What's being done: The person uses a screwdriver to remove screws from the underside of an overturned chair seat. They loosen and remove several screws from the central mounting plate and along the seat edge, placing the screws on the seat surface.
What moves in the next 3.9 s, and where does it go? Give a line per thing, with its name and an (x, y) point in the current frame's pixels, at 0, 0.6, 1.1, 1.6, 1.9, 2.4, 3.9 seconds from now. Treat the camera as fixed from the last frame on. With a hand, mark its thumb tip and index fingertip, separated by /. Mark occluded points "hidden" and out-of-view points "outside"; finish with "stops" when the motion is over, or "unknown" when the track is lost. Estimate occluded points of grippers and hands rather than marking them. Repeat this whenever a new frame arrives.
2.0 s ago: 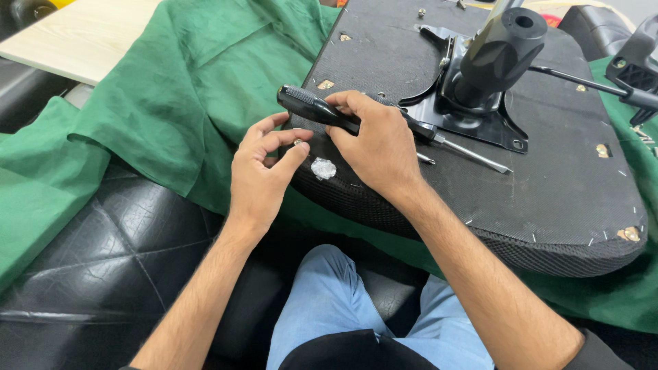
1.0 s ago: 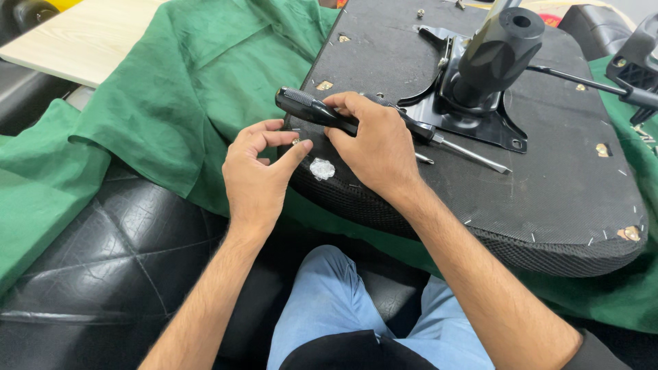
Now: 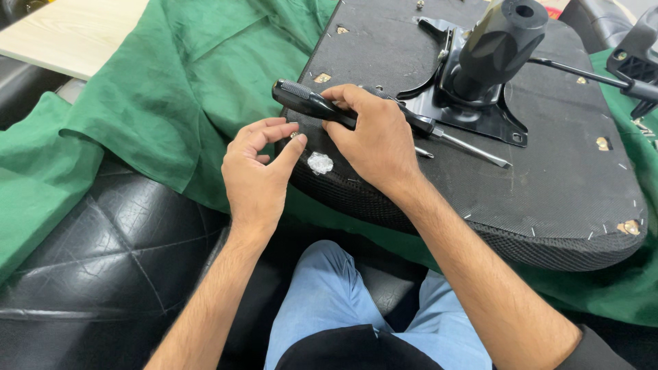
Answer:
black-handled Phillips screwdriver: (342, 115) (341, 117) (349, 39) (317, 46) (313, 39) (298, 38) (313, 41)
left hand: (301, 140)/(294, 127) (303, 141)/(292, 131) (303, 139)/(292, 126) (305, 139)/(293, 129) (305, 139)/(293, 129) (292, 139)/(296, 114) (303, 141)/(292, 134)
right hand: (328, 123)/(326, 95) (328, 125)/(326, 98) (326, 29)/(335, 9) (312, 7)/outside (291, 21)/outside (279, 32)/(285, 12) (288, 41)/(295, 10)

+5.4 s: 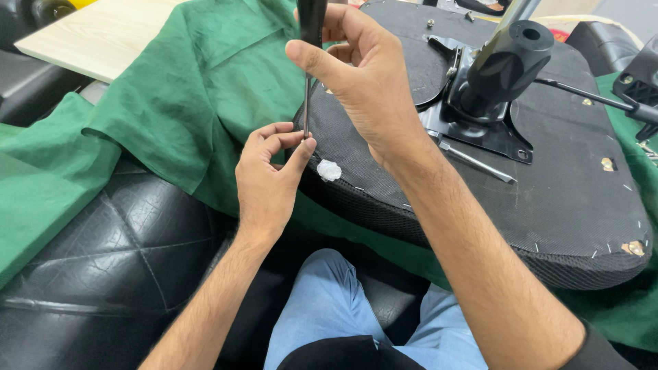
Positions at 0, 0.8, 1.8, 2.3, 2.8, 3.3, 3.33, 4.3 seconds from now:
black-handled Phillips screwdriver: (309, 46) (368, 93) (331, 133) stops
right hand: (294, 54)/(299, 23) (344, 94)/(353, 111) (296, 147)/(323, 146) (305, 146)/(310, 140) (296, 143)/(310, 141) (305, 143)/(309, 137) (302, 143)/(310, 134) (295, 148)/(320, 138)

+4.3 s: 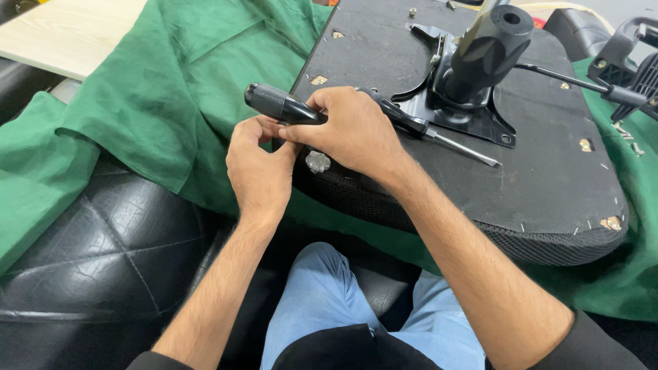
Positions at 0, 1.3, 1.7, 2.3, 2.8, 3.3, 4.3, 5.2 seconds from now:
black-handled Phillips screwdriver: (319, 119) (368, 28) (338, 20) (333, 15) (325, 14) (333, 13) (327, 12) (328, 17)
left hand: (300, 132)/(283, 133) (318, 145)/(275, 131) (323, 101)/(316, 94) (323, 98)/(315, 96) (323, 97)/(312, 97) (324, 97)/(310, 98) (322, 62)/(326, 55) (331, 71)/(329, 64)
right hand: (284, 135)/(309, 126) outside/(367, 4) outside/(328, 6) (322, 3)/(326, 13) (319, 11)/(339, 12) (327, 14)/outside (326, 23)/outside (318, 52)/(320, 51)

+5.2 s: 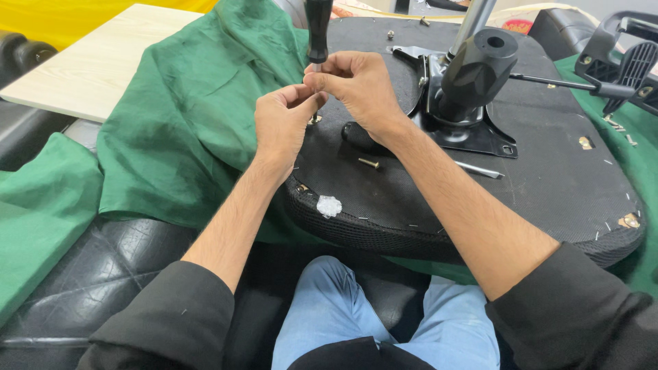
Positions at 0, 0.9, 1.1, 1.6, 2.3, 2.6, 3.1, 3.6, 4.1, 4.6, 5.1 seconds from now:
left hand: (325, 95)/(322, 88) (323, 96)/(321, 93) (321, 99)/(319, 90) (317, 105)/(318, 98) (322, 120)/(318, 110) (320, 117)/(321, 107) (321, 115)/(319, 104) (321, 117)/(318, 107) (324, 118)/(318, 110) (316, 92)/(318, 86) (320, 97)/(322, 89)
right hand: (311, 80)/(313, 78) (313, 83)/(311, 72) (313, 82)/(314, 70) (317, 79)/(313, 64) (314, 86)/(316, 68) (318, 80)/(315, 66) (319, 80)/(315, 66) (315, 89)/(316, 79) (316, 86)/(314, 72) (320, 77)/(312, 61) (318, 81)/(318, 67)

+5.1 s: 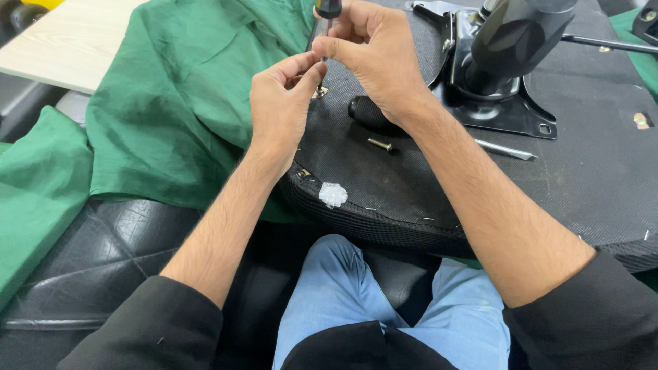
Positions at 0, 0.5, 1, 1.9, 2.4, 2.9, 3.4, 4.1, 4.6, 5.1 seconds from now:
black-handled Phillips screwdriver: (328, 9) (324, 8) (323, 2) outside outside outside outside outside outside outside
left hand: (322, 65)/(325, 54) (322, 65)/(320, 58) (324, 67)/(324, 61) (331, 53)/(325, 44) (332, 67)/(325, 59) (324, 84)/(320, 67) (328, 85)/(318, 77) (334, 83)/(315, 81) (330, 87)/(327, 81) (330, 84)/(328, 65)
right hand: (319, 44)/(319, 27) (316, 44)/(314, 26) (319, 39)/(316, 12) (317, 7)/outside outside (315, 0)/outside outside outside outside outside

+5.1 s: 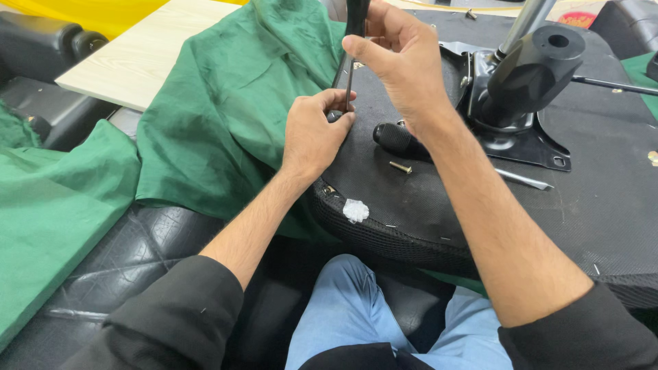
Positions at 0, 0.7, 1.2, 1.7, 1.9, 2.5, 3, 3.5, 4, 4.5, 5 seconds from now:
black-handled Phillips screwdriver: (354, 33) (357, 33) (365, 38) (362, 45) (363, 44) (368, 44) (365, 43) (366, 37) (380, 37) (365, 38) (363, 38)
right hand: (348, 44)/(347, 15) (363, 41)/(355, 27) (361, 45)/(360, 37) (356, 41)/(365, 36) (362, 38)/(363, 43) (368, 32)/(366, 43) (366, 34)/(368, 45) (373, 41)/(365, 34) (376, 33)/(368, 27) (363, 48)/(362, 29) (372, 34)/(360, 38)

